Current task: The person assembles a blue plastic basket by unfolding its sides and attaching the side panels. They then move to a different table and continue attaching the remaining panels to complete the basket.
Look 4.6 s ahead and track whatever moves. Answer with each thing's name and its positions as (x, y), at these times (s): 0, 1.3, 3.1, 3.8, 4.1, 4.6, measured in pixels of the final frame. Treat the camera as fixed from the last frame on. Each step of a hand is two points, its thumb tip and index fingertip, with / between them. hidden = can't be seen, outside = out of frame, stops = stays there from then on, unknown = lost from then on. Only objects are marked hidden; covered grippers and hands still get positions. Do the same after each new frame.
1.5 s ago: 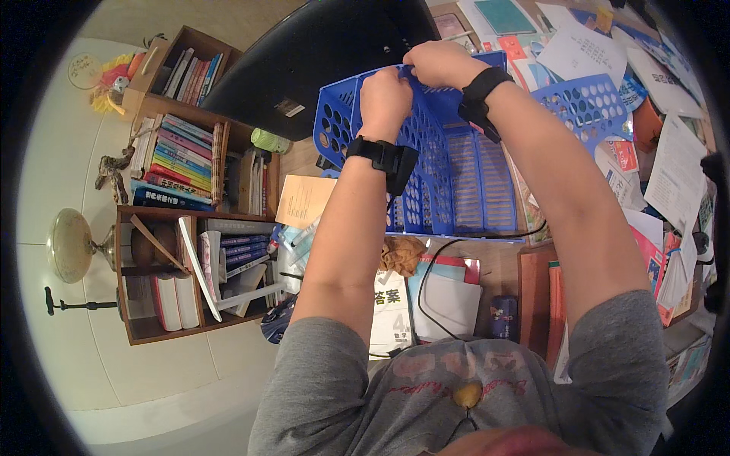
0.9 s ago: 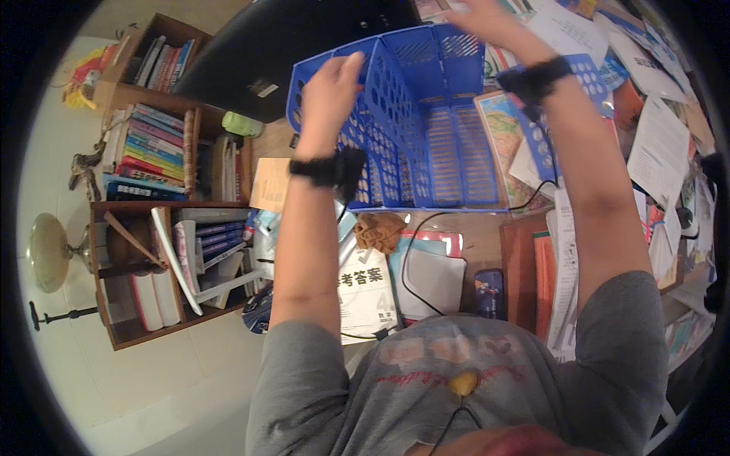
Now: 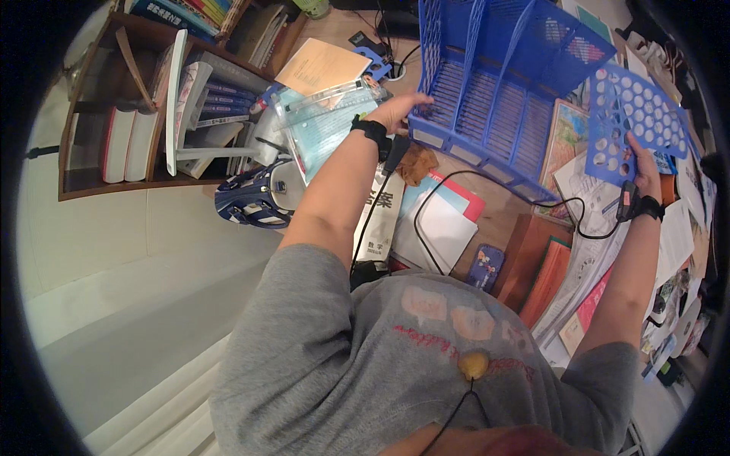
blue plastic file basket: (496, 97) outside (690, 309) (701, 312) (696, 315) (666, 314)
blue perforated divider panel: (630, 116) hidden hidden hidden (687, 353) (700, 293)
left hand: (429, 96)/(431, 98) (266, 182)/(306, 136) (650, 348)/(660, 322) (675, 341)/(677, 327) (668, 349)/(672, 323) (610, 361)/(612, 310)

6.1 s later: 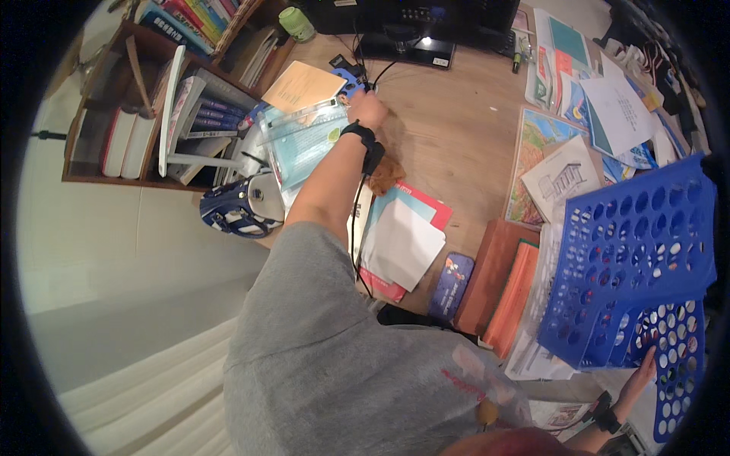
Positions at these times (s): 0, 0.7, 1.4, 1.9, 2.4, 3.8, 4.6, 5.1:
blue plastic file basket: (622, 262) (622, 262) (622, 262) (622, 262) (609, 230) (652, 411) hidden hidden
blue perforated divider panel: (673, 353) (682, 369) (677, 313) (687, 299) (631, 245) (681, 374) (651, 414) (637, 400)
blue perforated divider panel: (351, 82) (306, 38) (313, 109) (640, 342) (552, 300) outside outside outside
left hand: (380, 103)/(373, 97) (331, 53)/(322, 42) (208, 118)/(178, 96) (571, 275)/(565, 223) (542, 210)/(539, 185) outside unknown
right hand: (646, 360)/(655, 346) (650, 349)/(654, 338) (671, 348)/(675, 328) (662, 311)/(659, 307) (623, 286)/(630, 269) (664, 384)/(670, 371) (635, 414)/(635, 412) (628, 395)/(626, 390)

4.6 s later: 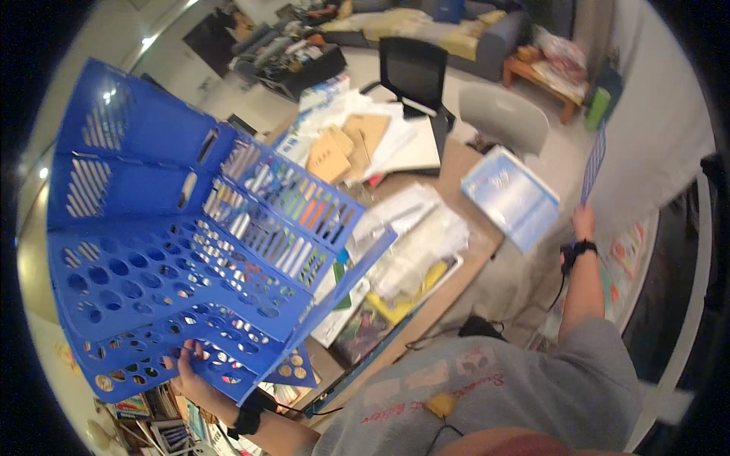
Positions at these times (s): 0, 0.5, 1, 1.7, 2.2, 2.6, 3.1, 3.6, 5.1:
blue plastic file basket: (200, 234) (221, 193) (312, 121) (432, 82) (472, 50) (466, 45) (478, 16) (449, 38) (371, 42)
blue perforated divider panel: (594, 165) (574, 194) (546, 160) (579, 87) (572, 87) (562, 50) (542, 13) outside outside
blue perforated divider panel: (285, 367) (321, 332) (400, 266) (494, 195) (533, 151) (520, 131) (517, 65) (473, 75) (386, 61)
left hand: (178, 349)/(166, 338) (208, 330)/(196, 316) (268, 258)/(253, 240) (385, 146)/(363, 140) (445, 88)/(425, 75) (441, 73)/(424, 66) (469, 27)/(456, 25) (435, 49)/(426, 47) (361, 53)/(355, 56)
right hand: (578, 204)/(578, 204) (553, 214)/(548, 218) (550, 196)/(545, 195) (577, 95)/(575, 92) (573, 98)/(569, 97) (570, 60)/(564, 58) (549, 24)/(542, 22) (497, 5)/(488, 2) outside

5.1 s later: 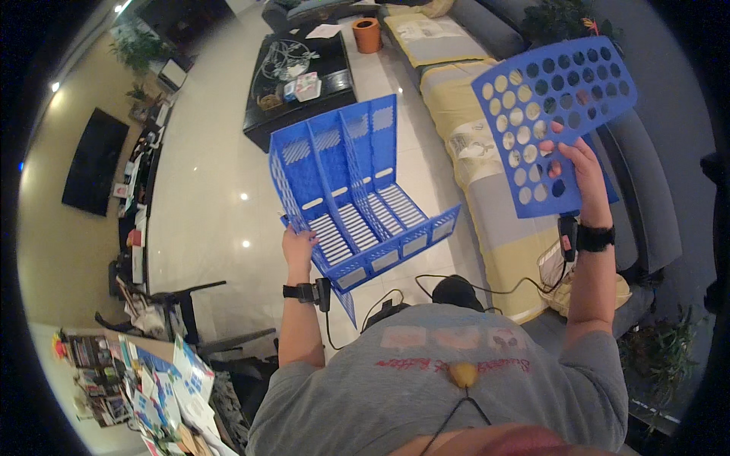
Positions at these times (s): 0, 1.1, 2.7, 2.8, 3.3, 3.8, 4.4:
blue plastic file basket: (354, 194) (337, 166) (312, 176) (312, 174) (318, 172) stops
blue perforated divider panel: (547, 114) (409, 90) (330, 119) (329, 126) (326, 137) (324, 134) (324, 119)
blue perforated divider panel: (340, 294) (327, 211) (329, 177) (325, 172) (334, 173) (331, 174) (324, 192)
left hand: (306, 232)/(299, 219) (312, 191)/(310, 186) (313, 208)/(307, 214) (309, 202)/(304, 210) (307, 209)/(302, 218) (308, 216)/(293, 211) (326, 220)/(320, 213)
right hand: (563, 147)/(552, 128) (411, 104)/(406, 97) (341, 126)/(339, 127) (335, 129)/(334, 131) (333, 137)/(338, 137) (325, 134)/(323, 132) (316, 151)/(306, 149)

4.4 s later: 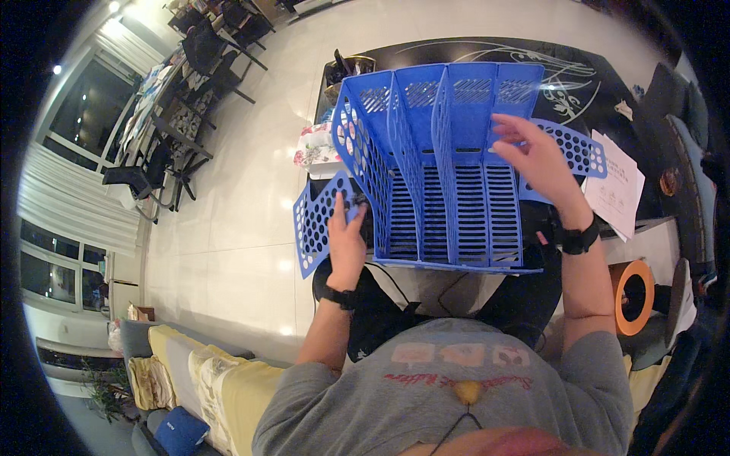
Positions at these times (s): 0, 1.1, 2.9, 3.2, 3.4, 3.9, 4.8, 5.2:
blue plastic file basket: (445, 169) (443, 163) (449, 180) (445, 166) (456, 154) stops
blue perforated divider panel: (322, 217) (349, 226) stops
left hand: (352, 220)/(362, 201) (394, 106)/(378, 47) (83, 282)/(148, 108) unknown
right hand: (498, 146)/(494, 117) (402, 105)/(413, 61) (469, 56)/(468, 47) (465, 60)/(461, 52) (462, 62)/(457, 52) (459, 64)/(456, 57) stops

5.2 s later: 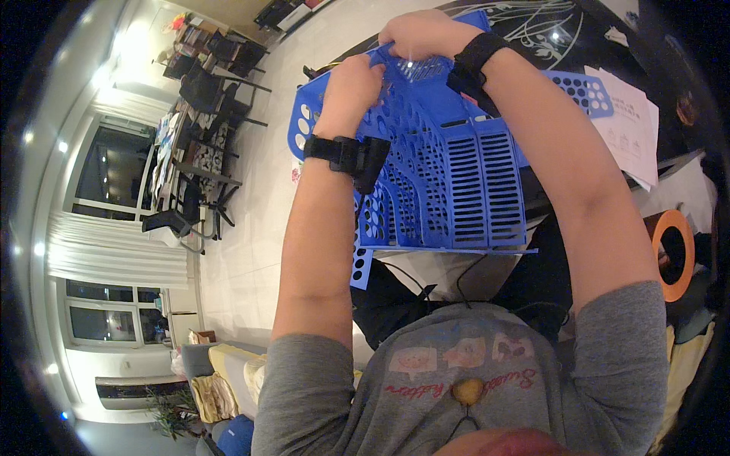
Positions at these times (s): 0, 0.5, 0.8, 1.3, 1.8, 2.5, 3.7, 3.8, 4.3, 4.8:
blue plastic file basket: (431, 148) (432, 148) (431, 148) (433, 156) (432, 169) (416, 160) (389, 153) (386, 155) (389, 155) (392, 158)
left hand: (380, 66)/(371, 76) (379, 71)/(367, 73) (381, 71)/(371, 74) (379, 64)/(368, 69) (411, 210)/(397, 185) (364, 223)/(377, 202) (388, 205)/(389, 202) (391, 205)/(391, 201) (423, 213)/(428, 203) (424, 212)/(428, 203)
right hand: (395, 53)/(394, 46) (398, 50)/(399, 50) (400, 48)/(399, 48) (398, 41)/(403, 40) (394, 39)/(386, 25) (428, 226)/(418, 212) (394, 228)/(402, 224) (396, 228)/(405, 222) (435, 221)/(433, 211) (437, 219)/(433, 210)

